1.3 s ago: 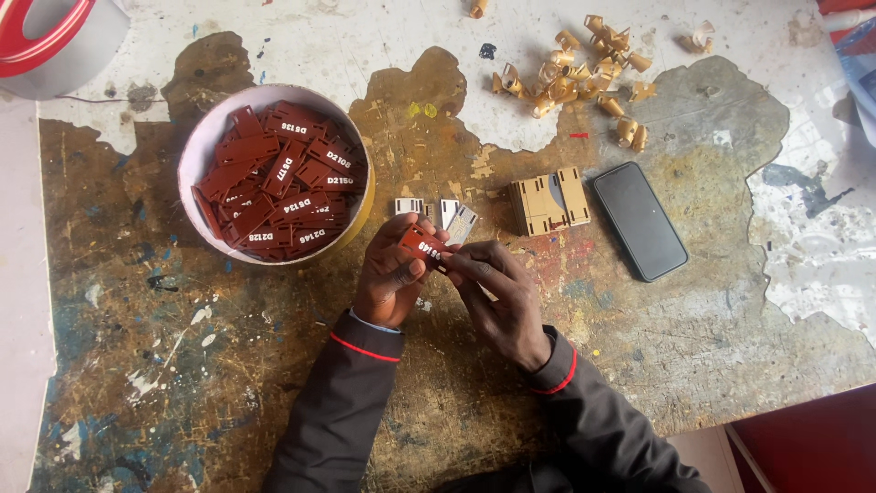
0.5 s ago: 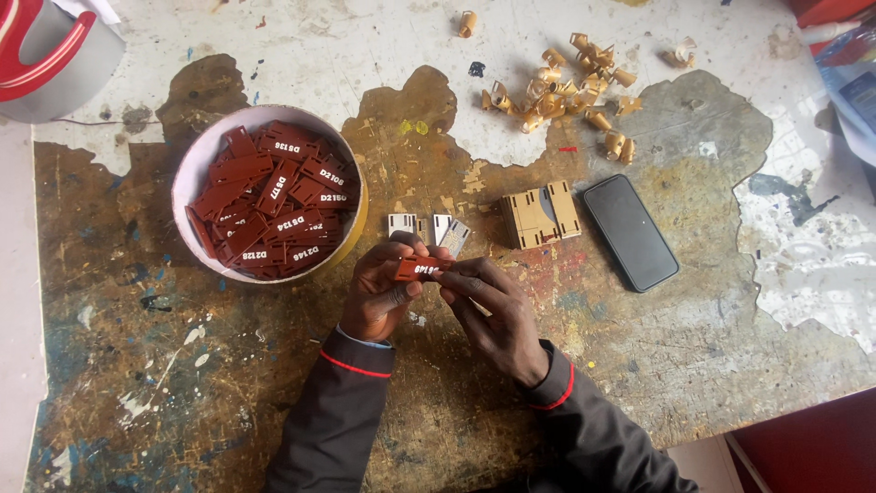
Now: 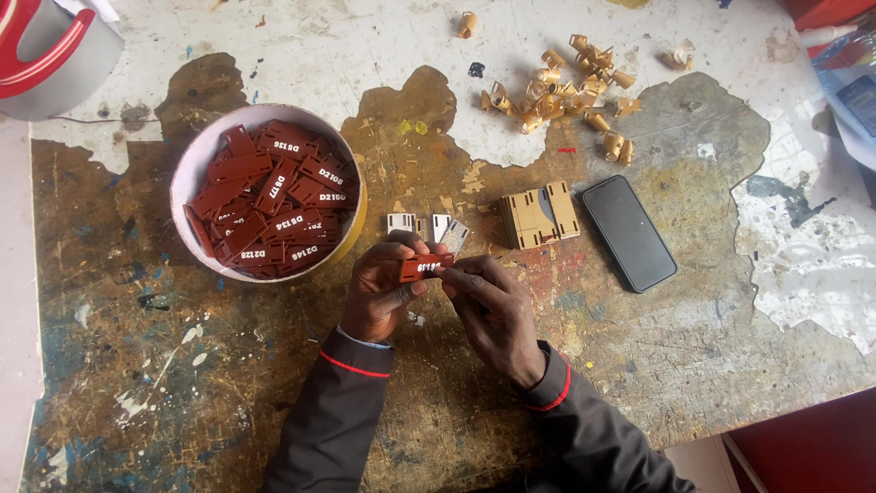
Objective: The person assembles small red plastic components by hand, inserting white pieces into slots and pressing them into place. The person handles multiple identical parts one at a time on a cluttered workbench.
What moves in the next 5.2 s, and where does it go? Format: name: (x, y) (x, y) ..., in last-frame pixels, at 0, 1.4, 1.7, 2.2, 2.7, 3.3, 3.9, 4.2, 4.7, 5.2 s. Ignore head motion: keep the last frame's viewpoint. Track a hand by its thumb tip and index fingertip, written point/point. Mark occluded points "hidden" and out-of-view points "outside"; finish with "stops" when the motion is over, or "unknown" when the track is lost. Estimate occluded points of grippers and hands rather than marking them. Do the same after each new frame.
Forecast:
red numbered tag (D5 149) with tan backing: (427, 267) (410, 245) (408, 243) (401, 238) (405, 240) (414, 236) (432, 253) (439, 254) (456, 242) (424, 258)
teal utility knife: hidden (468, 290) (470, 283) (465, 285) (481, 293) (467, 308) (486, 307) (491, 304) (493, 302) (471, 317)
left hand: (425, 284)/(409, 257) (404, 258)/(385, 222) (406, 255)/(383, 221) (397, 250)/(373, 218) (401, 254)/(382, 213) (407, 258)/(390, 225) (422, 270)/(412, 231) (426, 272)/(419, 232) (439, 280)/(417, 214) (424, 273)/(432, 232)
right hand: (448, 285)/(437, 275) (442, 290)/(427, 279) (445, 281)/(432, 274) (438, 287)/(427, 282) (486, 265)/(476, 251) (455, 274)/(452, 256) (474, 260)/(481, 233) (478, 261)/(487, 232) (489, 256)/(502, 233) (460, 279)/(470, 266)

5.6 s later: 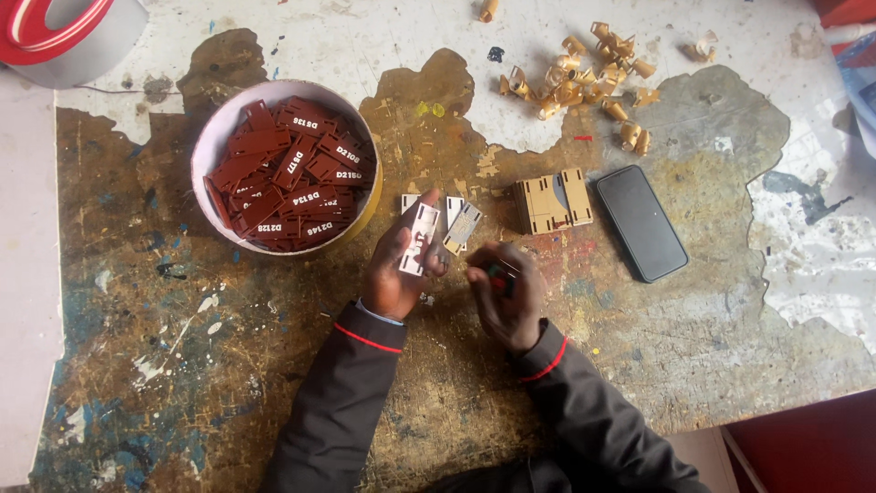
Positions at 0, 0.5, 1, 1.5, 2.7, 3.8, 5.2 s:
red numbered tag (D5 149) with tan backing: (419, 240) (404, 234) stops
teal utility knife: (501, 281) (462, 265) (457, 265) (451, 268) (451, 276) (452, 272) (466, 257)
left hand: (405, 232)/(434, 193) (393, 224)/(429, 196) (391, 223)/(426, 197) (382, 221)/(420, 208) (385, 222)/(425, 207) (384, 223)/(424, 210) (381, 214)/(418, 201)
right hand: (466, 270)/(484, 250) (441, 274)/(430, 237) (430, 278)/(418, 249) (431, 288)/(412, 258) (418, 289)/(411, 266) (420, 287)/(413, 261) (443, 259)/(452, 225)

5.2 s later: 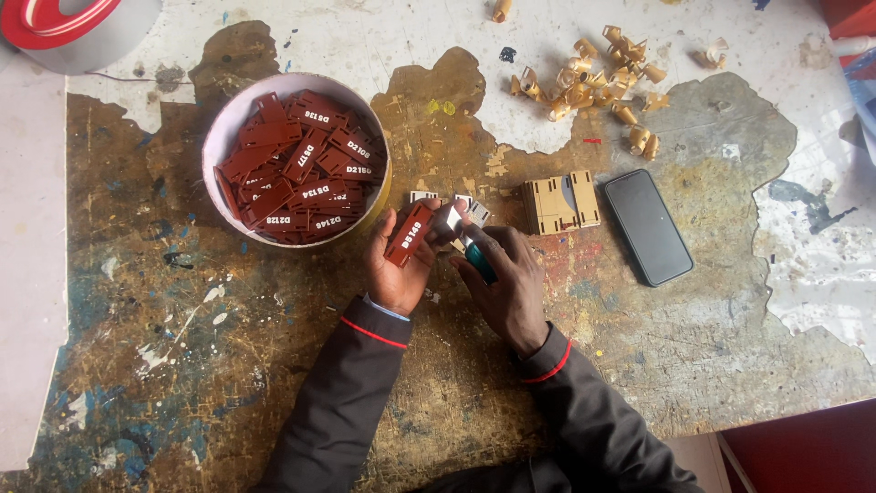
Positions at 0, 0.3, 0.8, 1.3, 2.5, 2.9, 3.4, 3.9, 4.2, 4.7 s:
teal utility knife: (478, 257) (476, 257) (478, 260) (449, 281) (453, 279) (453, 279) (447, 286) stops
right hand: (454, 258)/(465, 224) (451, 259)/(461, 223) (453, 261)/(453, 230) (429, 287)/(424, 263) (430, 286)/(423, 262) (431, 288)/(421, 262) (432, 284)/(414, 254) stops

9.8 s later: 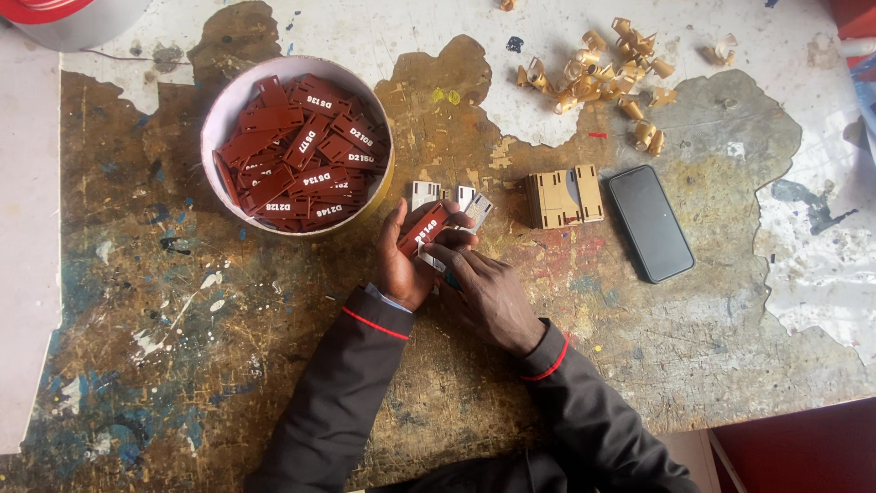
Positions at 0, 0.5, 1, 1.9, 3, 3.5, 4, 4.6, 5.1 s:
red numbered tag (D5 149) with tan backing: (424, 230) (427, 231) (428, 231) (419, 232) (466, 247) (509, 220) (516, 220) (503, 230) (517, 217)
teal utility knife: (452, 278) (450, 280) (471, 280) (509, 279) (502, 286) (526, 270) (531, 270) (523, 272) (534, 258)
left hand: (401, 202)/(453, 206) (403, 203)/(455, 208) (405, 203)/(456, 208) (391, 199)/(450, 201) (459, 229)/(481, 207) (486, 253)/(494, 252) (468, 244)/(468, 192) (502, 210)/(505, 230) (500, 231)/(509, 210)
right hand: (440, 282)/(429, 248) (443, 283)/(426, 245) (444, 280)/(425, 244) (508, 240)/(499, 202) (482, 237)/(482, 239) (531, 215)/(530, 221) (539, 215)/(535, 219) (515, 222)/(518, 229) (538, 209)/(539, 214)

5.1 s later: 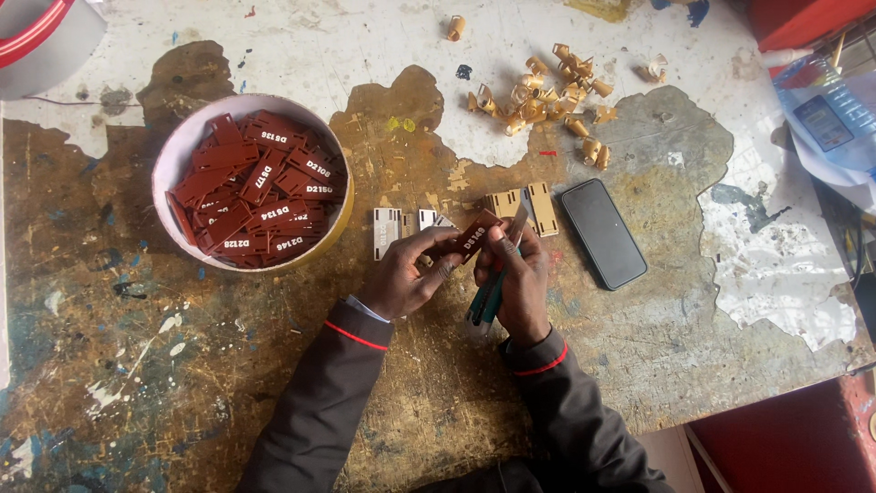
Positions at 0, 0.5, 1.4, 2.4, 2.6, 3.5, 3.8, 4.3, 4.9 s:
red numbered tag (D5 149) with tan backing: (474, 238) (468, 243) (446, 229) (453, 239) (453, 240) (450, 239) (447, 239) stops
teal utility knife: (494, 277) (497, 276) (492, 281) (489, 311) (488, 311) (484, 309) (484, 311) (481, 318) (479, 318)
left hand: (458, 253)/(465, 232) (450, 251)/(463, 230) (423, 231)/(426, 196) (456, 245)/(468, 244) (456, 247)/(470, 246) (451, 243)/(465, 247) (452, 242)/(465, 247) (448, 241)/(459, 244) (449, 244)/(457, 247)
right hand: (493, 229)/(495, 233) (498, 226)/(492, 233) (475, 240)/(479, 233) (475, 251)/(457, 260) (474, 252)/(458, 262) (470, 250)/(454, 263) (471, 251)/(455, 263) (465, 251)/(452, 263) (462, 253)/(447, 262)

